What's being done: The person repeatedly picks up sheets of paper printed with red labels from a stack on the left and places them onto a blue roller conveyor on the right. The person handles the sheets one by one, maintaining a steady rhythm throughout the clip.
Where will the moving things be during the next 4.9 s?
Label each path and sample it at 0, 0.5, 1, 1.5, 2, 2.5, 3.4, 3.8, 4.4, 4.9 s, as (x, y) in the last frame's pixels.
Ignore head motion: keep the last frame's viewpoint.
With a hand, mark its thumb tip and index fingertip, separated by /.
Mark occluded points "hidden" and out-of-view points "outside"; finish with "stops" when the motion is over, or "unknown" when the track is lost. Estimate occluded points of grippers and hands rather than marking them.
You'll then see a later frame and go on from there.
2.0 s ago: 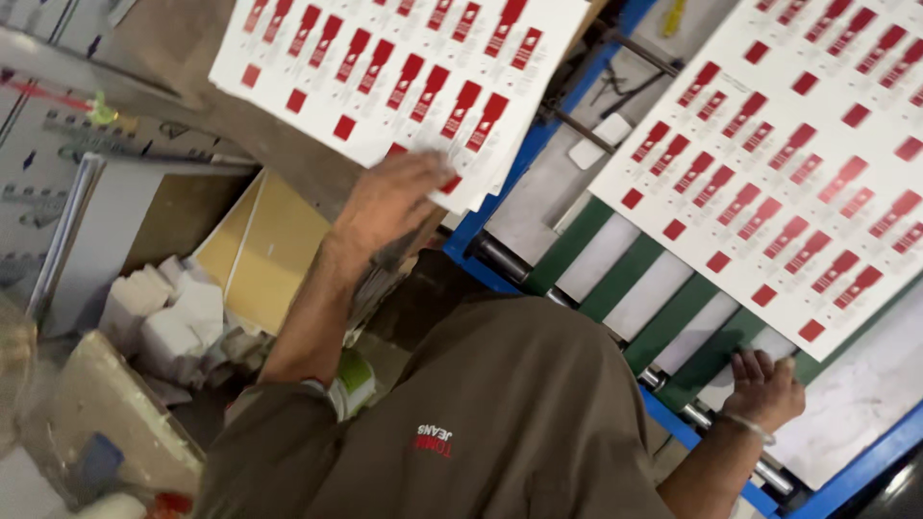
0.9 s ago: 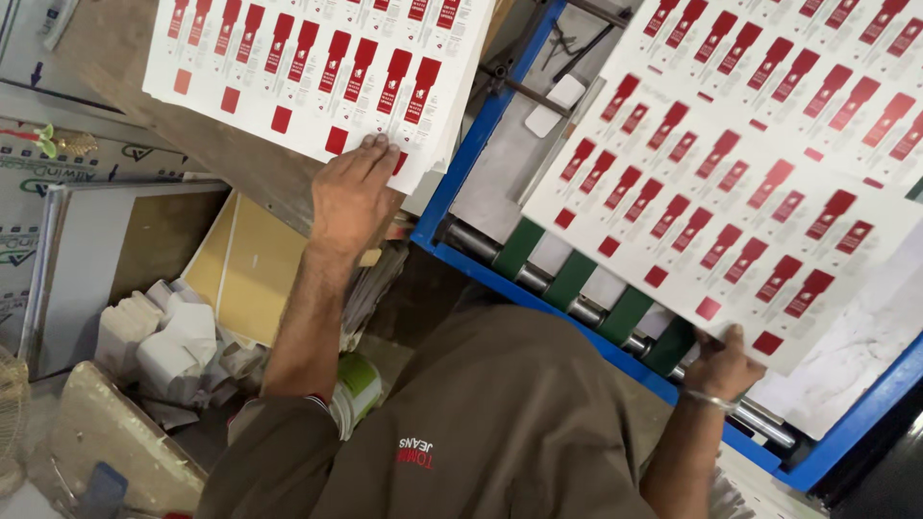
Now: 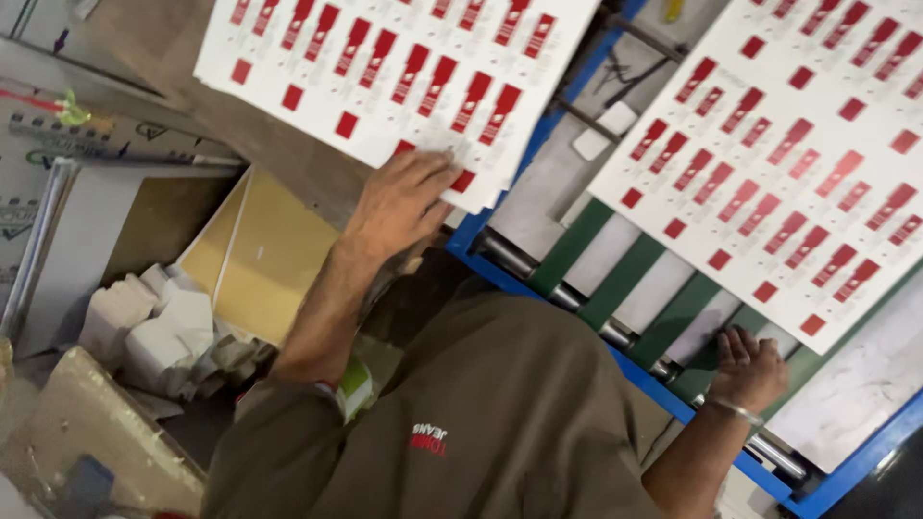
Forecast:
white sheet with red labels: (389, 61) (511, 90) (811, 247) (875, 266) outside outside outside outside outside hidden
white sheet with red labels: hidden (423, 46) (423, 46) (423, 46) (423, 46) (402, 82) (784, 222) (770, 242) (886, 102) (886, 102)
white sheet with red labels: hidden hidden hidden hidden hidden hidden (404, 57) (404, 57) (404, 57) (532, 134)
left hand: (439, 203)/(449, 165) (570, 287)/(587, 242) (467, 174)/(474, 148) (464, 179)/(461, 146) (459, 184)/(454, 151) (454, 220)/(461, 189) (471, 202)/(461, 153) (457, 183)/(463, 159) (450, 189)/(460, 164) (590, 272)/(609, 245)
right hand: (777, 341)/(767, 335) (626, 252)/(646, 217) (799, 350)/(821, 338) (768, 341)/(769, 328) (745, 338)/(734, 328) (703, 376)/(698, 361) (808, 336)/(830, 330) (798, 355)/(809, 348) (765, 336)/(760, 330) (622, 283)/(611, 251)

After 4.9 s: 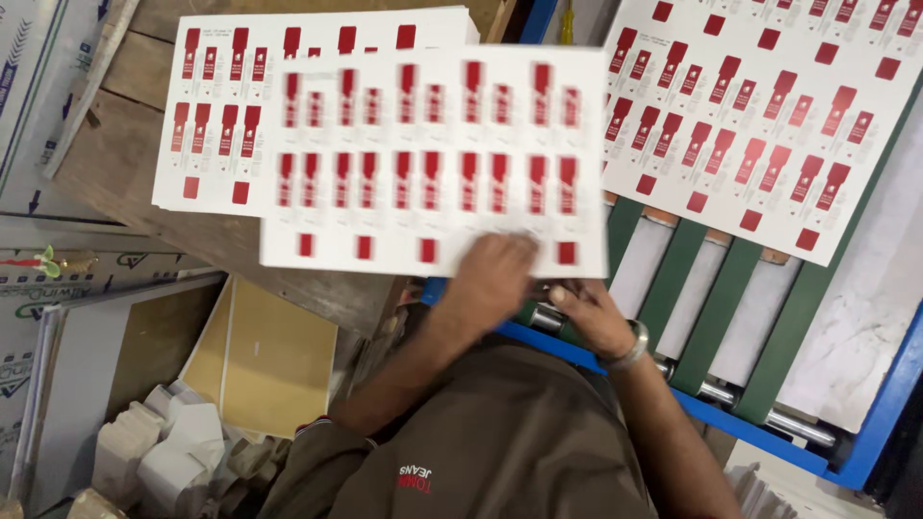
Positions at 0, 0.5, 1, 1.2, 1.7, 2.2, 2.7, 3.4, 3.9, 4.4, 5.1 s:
white sheet with red labels: (436, 161) (723, 181) (696, 200) (696, 190) (713, 157) (723, 122) (734, 58) (734, 58) (734, 58) hidden hidden
white sheet with red labels: (260, 108) (260, 108) (260, 108) (260, 108) (260, 108) (310, 114) (440, 144) (705, 190) (704, 160) (717, 119) (658, 20)
white sheet with red labels: hidden hidden hidden hidden hidden hidden (286, 98) (286, 98) (286, 98) (286, 98) (434, 139)
left hand: (526, 276)/(535, 246) (401, 226)/(385, 186) (387, 219)/(390, 196) (388, 224)/(389, 195) (373, 217)/(372, 189) (383, 224)/(375, 195) (529, 263)/(532, 233) (409, 227)/(393, 203) (399, 227)/(390, 201) (398, 229)/(391, 201) (532, 274)/(529, 242)
right hand: (559, 278)/(543, 251) (782, 285)/(798, 273) (757, 302)/(773, 284) (757, 280)/(762, 263) (716, 280)/(723, 273) (677, 191)/(719, 163) (556, 255)/(549, 228) (763, 293)/(774, 289) (780, 261)/(797, 246) (805, 204)/(805, 193) (573, 237)/(570, 218)

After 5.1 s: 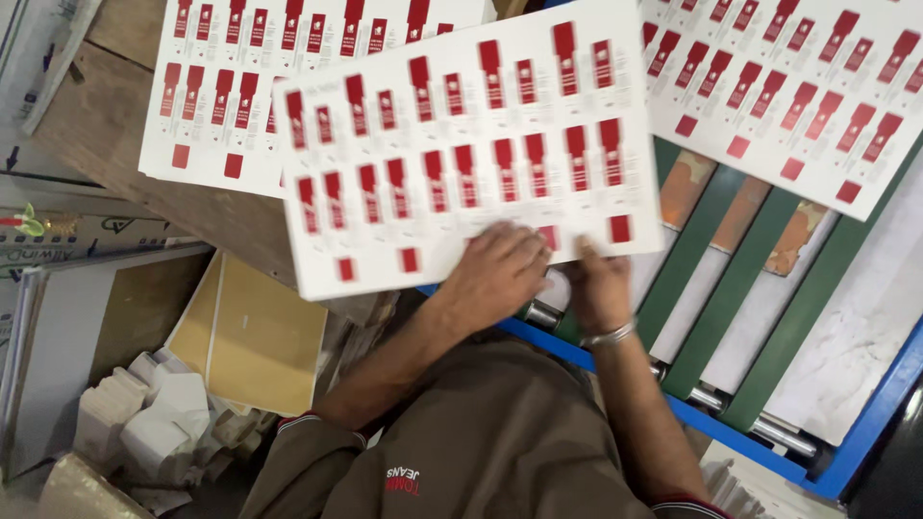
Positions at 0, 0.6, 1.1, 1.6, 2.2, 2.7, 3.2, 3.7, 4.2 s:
white sheet with red labels: (464, 151) (738, 190) (728, 132) (728, 132) (728, 132) (728, 132) hidden hidden hidden
white sheet with red labels: (260, 79) (260, 79) (285, 103) (279, 102) (714, 174) (711, 183) (722, 150) stops
white sheet with red labels: hidden hidden hidden hidden (313, 107) (313, 107) (319, 105) (482, 168) (727, 210)
left hand: (543, 280)/(543, 247) (410, 218)/(400, 190) (391, 219)/(394, 198) (379, 203)/(386, 171) (400, 220)/(397, 189) (409, 229)/(405, 197) (388, 218)/(391, 189) (510, 272)/(502, 235) (407, 213)/(398, 180)
right hand: (586, 241)/(585, 220) (779, 294)/(798, 279) (749, 258)/(737, 252) (605, 251)/(596, 234) (782, 277)/(810, 281) (776, 282)/(802, 265) (736, 278)/(727, 273) (624, 248)/(627, 226) (790, 328)/(799, 323)

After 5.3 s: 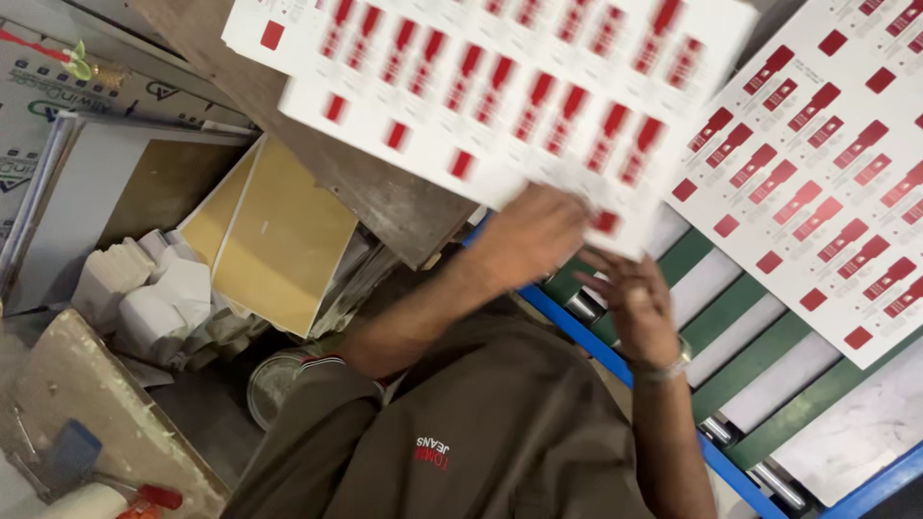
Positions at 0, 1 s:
white sheet with red labels: (512, 79) (772, 257)
left hand: (569, 240)/(586, 219) (534, 269)/(525, 253)
right hand: (642, 283)/(626, 242) (787, 385)/(797, 388)

